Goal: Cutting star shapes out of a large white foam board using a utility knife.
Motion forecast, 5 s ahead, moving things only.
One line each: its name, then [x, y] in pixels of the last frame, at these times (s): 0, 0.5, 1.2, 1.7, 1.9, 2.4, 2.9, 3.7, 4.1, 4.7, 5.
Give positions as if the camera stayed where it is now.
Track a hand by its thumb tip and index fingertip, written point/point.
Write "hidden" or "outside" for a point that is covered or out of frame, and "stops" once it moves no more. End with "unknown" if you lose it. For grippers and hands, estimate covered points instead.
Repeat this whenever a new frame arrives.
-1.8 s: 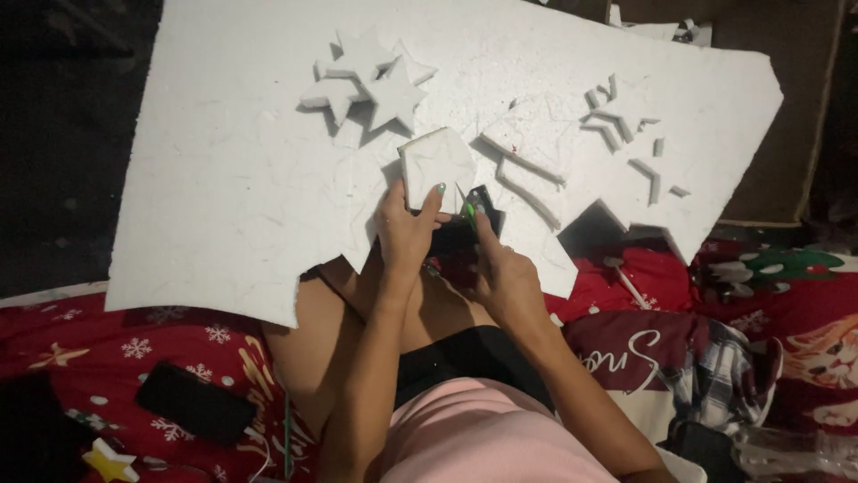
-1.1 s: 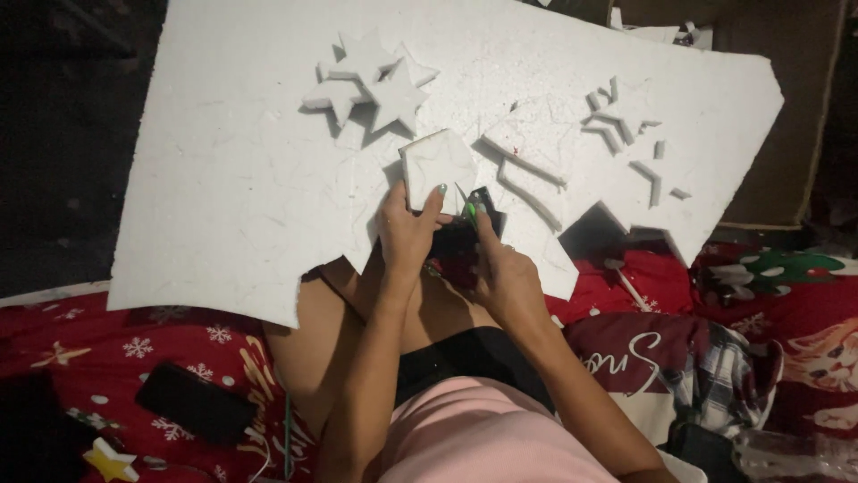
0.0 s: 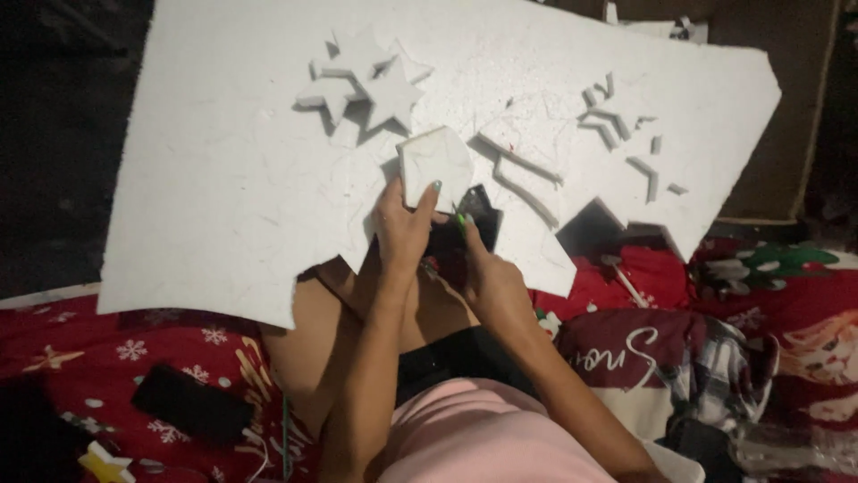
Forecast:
green utility knife: [461, 220] [465, 228] [473, 247] [498, 184] [493, 170] [493, 205] [483, 194] [480, 189] [479, 186] [468, 190] [489, 216]
white foam star piece: [436, 168] [439, 168] [436, 163] [437, 188] [445, 205] [440, 181] stops
left hand: [438, 181]/[427, 196] [438, 181]/[429, 197] [432, 182]/[425, 195] [462, 209]/[430, 192] [439, 219]/[433, 200] [440, 174]/[422, 184] [439, 172]/[422, 184] [444, 176]/[430, 175] [447, 179]/[433, 175] [445, 175]/[430, 171] [441, 173]/[422, 175]
right hand: [473, 277]/[469, 225] [473, 288]/[471, 231] [476, 304]/[477, 246] [489, 195]/[480, 182] [495, 188]/[484, 178] [496, 249]/[497, 206] [483, 233]/[482, 189] [482, 227]/[480, 189] [484, 226]/[479, 188] [474, 224]/[465, 189] [504, 263]/[490, 214]

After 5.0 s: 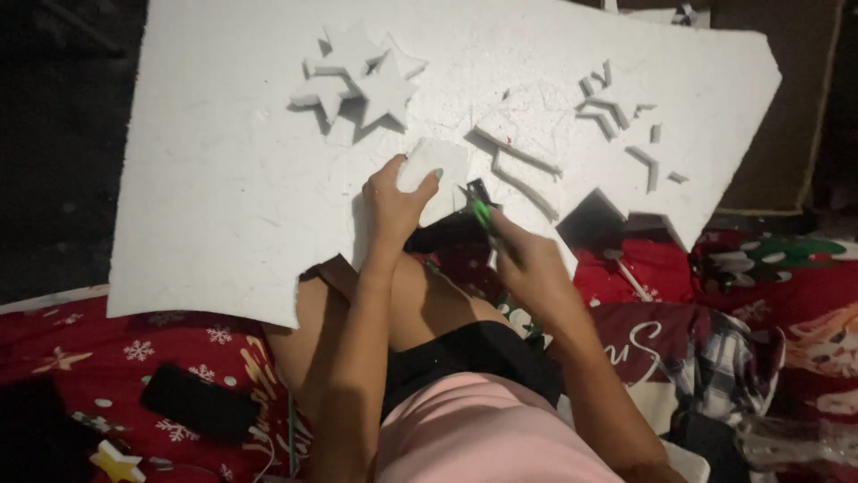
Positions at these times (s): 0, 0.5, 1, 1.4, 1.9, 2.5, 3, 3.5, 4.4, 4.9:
green utility knife: [481, 213] [473, 212] [467, 207] [464, 207] [476, 222] [485, 161] [460, 147] stops
white foam star piece: [436, 177] [432, 179] [429, 180] [429, 177] [431, 179] [412, 167] [431, 181] [440, 193] [459, 183] [471, 190]
left hand: [437, 172]/[417, 175] [430, 173]/[413, 180] [429, 172]/[413, 179] [431, 174]/[406, 159] [429, 175]/[410, 164] [408, 152]/[393, 149] [429, 170]/[416, 173] [440, 184]/[426, 178] [442, 183]/[442, 174] [434, 195]/[436, 187]
right hand: [500, 260]/[485, 212] [496, 251]/[481, 211] [488, 248]/[476, 207] [484, 258]/[472, 208] [496, 269]/[482, 222] [495, 213]/[487, 164] [470, 165]/[467, 146] [466, 183]/[471, 172] [477, 173]/[500, 128] [492, 179]/[504, 125]

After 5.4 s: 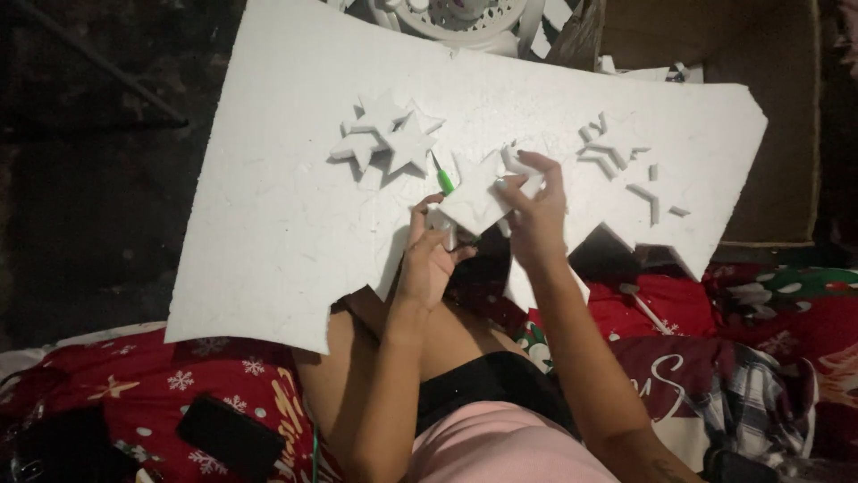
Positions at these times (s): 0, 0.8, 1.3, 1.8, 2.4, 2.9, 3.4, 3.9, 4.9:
white foam star piece: [477, 192] [477, 218] [481, 220] [495, 195] [485, 197] [457, 143] [424, 140] stops
white foam offcuts: [520, 161] [504, 184] [504, 185] [528, 187] [519, 194] [496, 144] [509, 122] hidden hidden
white foam offcuts: [440, 228] [436, 234] [434, 237] [438, 224] [435, 218] [377, 226] [390, 217] [483, 187] hidden
left hand: [449, 224]/[441, 196] [472, 234]/[458, 208] [466, 240]/[458, 210] [440, 221]/[435, 210] [466, 228]/[436, 206] [406, 224]/[379, 215] [417, 217]/[388, 204] [471, 181]/[467, 167] [449, 211]/[439, 199]
right hand: [495, 181]/[525, 152] [485, 205]/[500, 170] [490, 212]/[494, 184] [501, 192]/[515, 174] [498, 194]/[510, 181] [466, 137]/[483, 120] [500, 139]/[500, 126] [476, 192]/[487, 167] [467, 164]/[471, 144]

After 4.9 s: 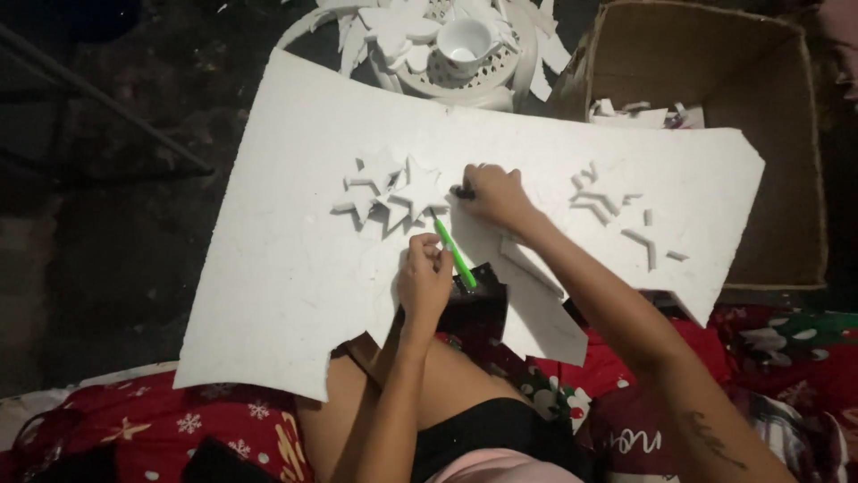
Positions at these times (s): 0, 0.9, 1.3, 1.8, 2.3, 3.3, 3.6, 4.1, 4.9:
green utility knife: [454, 252] [449, 241] [467, 232] [518, 364] [468, 253] [395, 244] [398, 244] [396, 248] [394, 250]
white foam piece with traced star: [539, 208] [539, 208] [539, 208] [514, 211] [434, 256] [400, 257] [402, 258] [405, 264] [406, 264]
left hand: [445, 254]/[436, 242] [452, 274]/[442, 246] [465, 230]/[463, 217] [490, 219]/[483, 199] [425, 247]/[425, 231] [429, 242]/[418, 236] [427, 242]/[419, 238] [431, 245]/[421, 240] [438, 249]/[428, 237]
right hand: [465, 206]/[469, 187] [455, 258]/[462, 241] [452, 260]/[474, 237] [533, 380]/[521, 363] [497, 262]/[491, 246] [467, 275]/[464, 242] [469, 276]/[466, 248] [468, 280]/[468, 252] [466, 285]/[464, 255]

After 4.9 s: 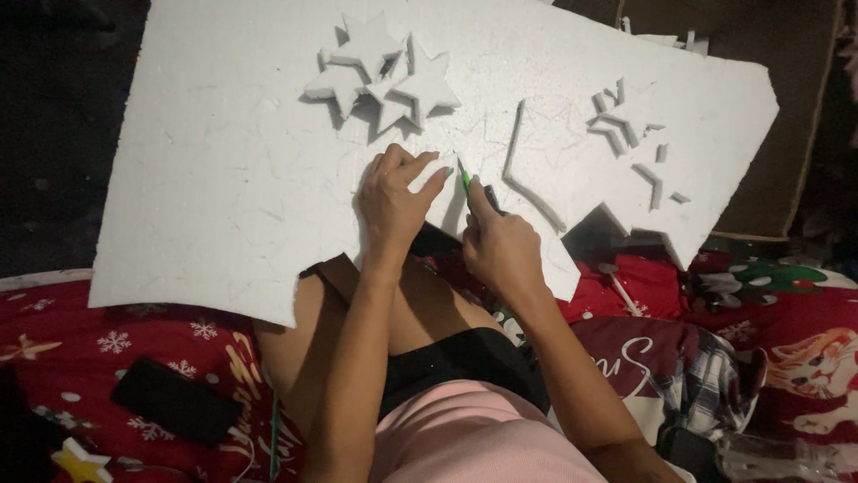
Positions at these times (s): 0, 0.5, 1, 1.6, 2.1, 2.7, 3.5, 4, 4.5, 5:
green utility knife: [465, 180] [466, 182] [470, 191] [495, 218] [482, 231] [477, 226] [480, 221] [472, 216] [469, 219] [474, 225]
left hand: [446, 174]/[435, 158] [448, 171]/[437, 157] [449, 173]/[436, 159] [448, 170]/[438, 160] [442, 162]/[448, 158] [457, 166]/[456, 164] stops
right hand: [473, 221]/[471, 184] [475, 226]/[473, 188] [478, 237]/[473, 196] [504, 275]/[494, 221] [499, 276]/[489, 232] [496, 273]/[487, 232] [503, 266]/[490, 228] [496, 262]/[481, 223] [493, 262]/[482, 227] [498, 268]/[487, 234]

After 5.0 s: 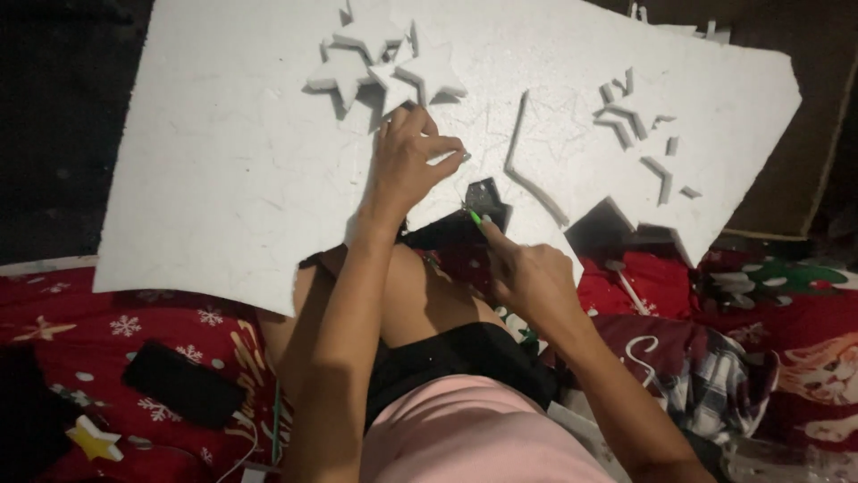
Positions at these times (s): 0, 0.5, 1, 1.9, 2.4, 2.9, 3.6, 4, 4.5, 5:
green utility knife: [476, 217] [474, 218] [499, 225] [487, 189] [476, 188] [474, 190] [469, 198] [474, 206] [480, 203] [467, 201]
white foam piece with traced star: [437, 193] [437, 194] [437, 189] [444, 186] [442, 186] [443, 186] [445, 185] [446, 183] [425, 178] [426, 177]
left hand: [461, 156]/[457, 154] [460, 158]/[456, 155] [455, 149]/[451, 147] [445, 177]/[422, 174] [448, 176]/[420, 168] [446, 176]/[422, 172] [445, 173]/[422, 172] [445, 172]/[418, 164] [438, 161]/[415, 133] [435, 159]/[415, 131]
right hand: [499, 261]/[489, 227] [493, 260]/[486, 232] [513, 272]/[511, 248] [494, 228]/[496, 190] [484, 230]/[483, 190] [485, 238]/[481, 198] [477, 245]/[475, 204] [486, 249]/[482, 214] [497, 253]/[489, 203] [488, 248]/[480, 205]

